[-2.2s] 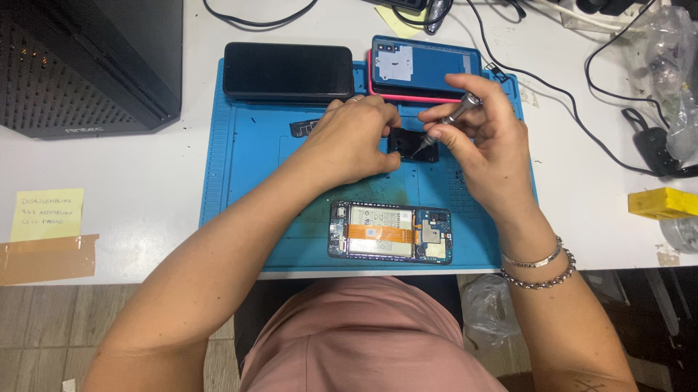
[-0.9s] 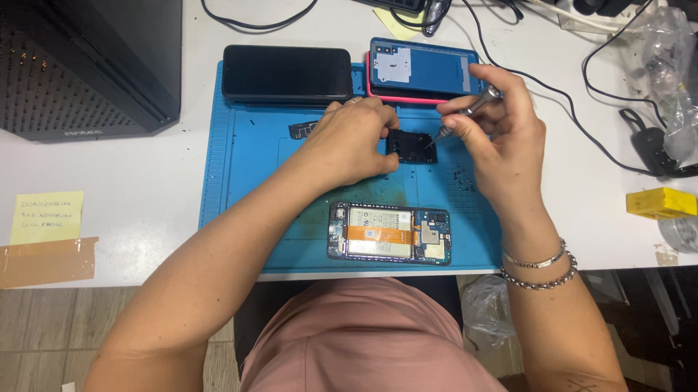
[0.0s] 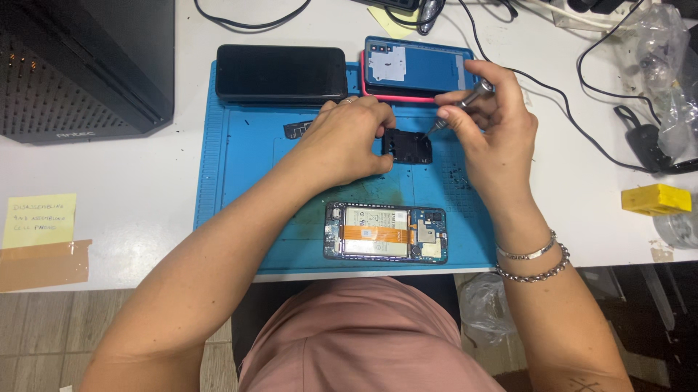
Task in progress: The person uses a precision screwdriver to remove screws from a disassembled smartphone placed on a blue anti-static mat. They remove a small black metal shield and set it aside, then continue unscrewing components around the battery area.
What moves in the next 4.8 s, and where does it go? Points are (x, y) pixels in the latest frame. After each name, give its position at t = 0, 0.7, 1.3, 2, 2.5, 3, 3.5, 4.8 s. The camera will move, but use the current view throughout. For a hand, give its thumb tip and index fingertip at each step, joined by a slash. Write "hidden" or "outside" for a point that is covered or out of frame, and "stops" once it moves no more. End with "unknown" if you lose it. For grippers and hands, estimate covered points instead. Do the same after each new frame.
silver precision screwdriver: (458, 108) (456, 105) (456, 104) (470, 101) (465, 104) (466, 104) (474, 100) (527, 93)
black shield plate with camera holes: (408, 147) (406, 147) (406, 148) (406, 147) (406, 148) (406, 147) (406, 147) (425, 106)
left hand: (388, 164)/(391, 130) (388, 164)/(390, 131) (388, 165)/(391, 131) (388, 163)/(390, 131) (390, 164)/(392, 130) (388, 164)/(392, 130) (388, 163)/(393, 129) (396, 100)/(403, 132)
right hand: (439, 107)/(467, 68) (438, 103)/(465, 65) (437, 102)/(464, 66) (453, 95)/(480, 62) (448, 98)/(476, 63) (448, 98)/(476, 63) (454, 95)/(490, 57) (520, 81)/(586, 41)

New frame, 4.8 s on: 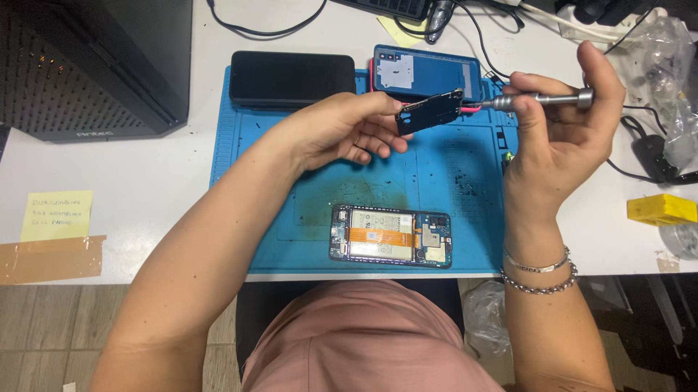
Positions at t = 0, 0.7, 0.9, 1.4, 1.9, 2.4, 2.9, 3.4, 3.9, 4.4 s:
silver precision screwdriver: (529, 101) (512, 108) (481, 122) (493, 117) (486, 113) (507, 108) (525, 104) (539, 108) stops
black shield plate with camera holes: (430, 112) (433, 125) (436, 120) (426, 118) (396, 102) (431, 88) (479, 78) (495, 76) stops
left hand: (402, 106)/(408, 137) (414, 138)/(409, 125) (411, 144)/(420, 103) (408, 135)/(407, 111) (380, 118)/(379, 90) (403, 119)/(410, 72) (382, 133)/(392, 127) (397, 122)/(408, 118) (419, 150)/(453, 132) (429, 169)/(455, 150)
right hand: (523, 89)/(586, 52) (508, 98)/(572, 56) (461, 120)/(515, 69) (477, 115)/(540, 66) (465, 110)/(514, 67) (485, 91)/(463, 104) (499, 88)/(493, 99) (518, 89)/(510, 99) (525, 89)/(515, 101) (519, 89)/(512, 101)

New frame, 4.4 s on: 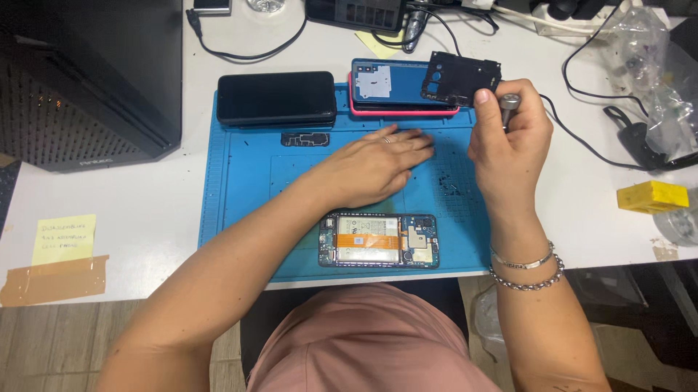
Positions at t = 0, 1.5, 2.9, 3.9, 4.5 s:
silver precision screwdriver: (507, 109) (500, 108) (480, 110) (463, 188) (464, 194)
black shield plate with camera holes: (461, 79) (452, 82) (417, 146) stops
left hand: (409, 172)/(433, 152) (367, 155)/(379, 158) (352, 182)/(346, 178) (333, 267)/(332, 198) (338, 273)/(338, 205)
right hand: (484, 90)/(479, 101) (473, 92)/(470, 102) (467, 119)/(493, 67) (453, 198)/(498, 151) (451, 204)/(500, 161)

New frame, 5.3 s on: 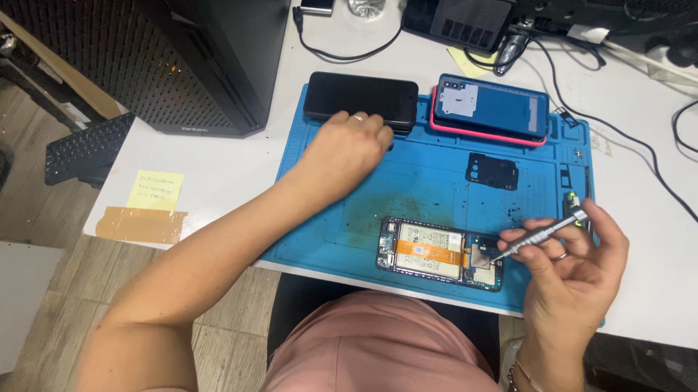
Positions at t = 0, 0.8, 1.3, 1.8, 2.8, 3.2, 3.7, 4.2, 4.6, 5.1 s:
silver precision screwdriver: (540, 234) (539, 236) (540, 235) (538, 233) (519, 231) (505, 231) stops
left hand: (370, 142)/(373, 147) (377, 239)/(391, 204) (385, 270)/(393, 216) (386, 268)/(397, 222) (400, 265)/(384, 249) (389, 266)/(392, 241) (374, 197)/(375, 194) (390, 189)/(389, 192) (388, 215)/(388, 219) (389, 219)/(388, 219)
right hand: (520, 247)/(588, 206) (519, 242)/(589, 207) (519, 242)/(590, 206) (514, 244)/(584, 205) (503, 243)/(564, 197) (484, 243)/(547, 203) (494, 240)/(551, 189) (495, 242)/(555, 196) stops

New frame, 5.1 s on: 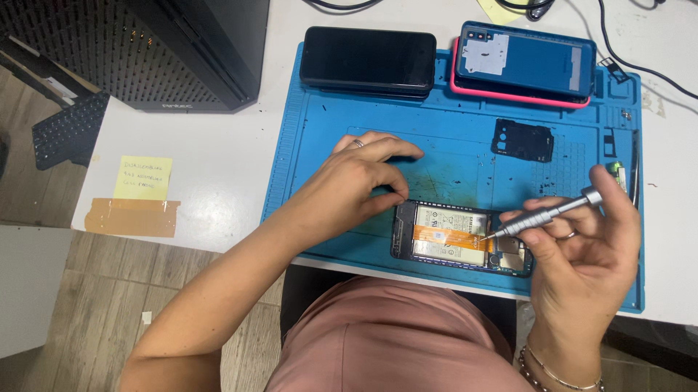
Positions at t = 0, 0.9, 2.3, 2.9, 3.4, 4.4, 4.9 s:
left hand: (402, 203)/(401, 203) (397, 201)/(394, 203) (393, 198)/(393, 206) (395, 198)/(399, 205) (398, 197)/(398, 202) (401, 197)/(397, 200) (392, 190)/(391, 194)

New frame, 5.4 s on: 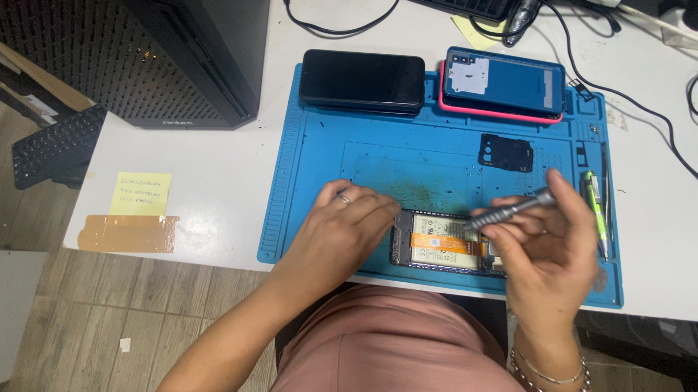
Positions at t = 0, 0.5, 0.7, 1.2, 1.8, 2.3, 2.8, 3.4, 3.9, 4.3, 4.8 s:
silver precision screwdriver: (504, 213) (427, 179) (427, 179) (429, 180) (415, 185) (407, 186) (420, 185) (426, 186) (420, 186) (420, 187) (431, 189)
left hand: (392, 220)/(399, 210) (416, 268)/(412, 244) stops
right hand: (487, 230)/(552, 176) (413, 198)/(448, 140) (414, 198)/(450, 141) (416, 199)/(451, 143) (415, 198)/(426, 153) (402, 201)/(415, 154) (403, 200)/(439, 156) (410, 200)/(448, 155) (415, 201)/(437, 154) (420, 197)/(439, 153) (409, 202)/(456, 161)

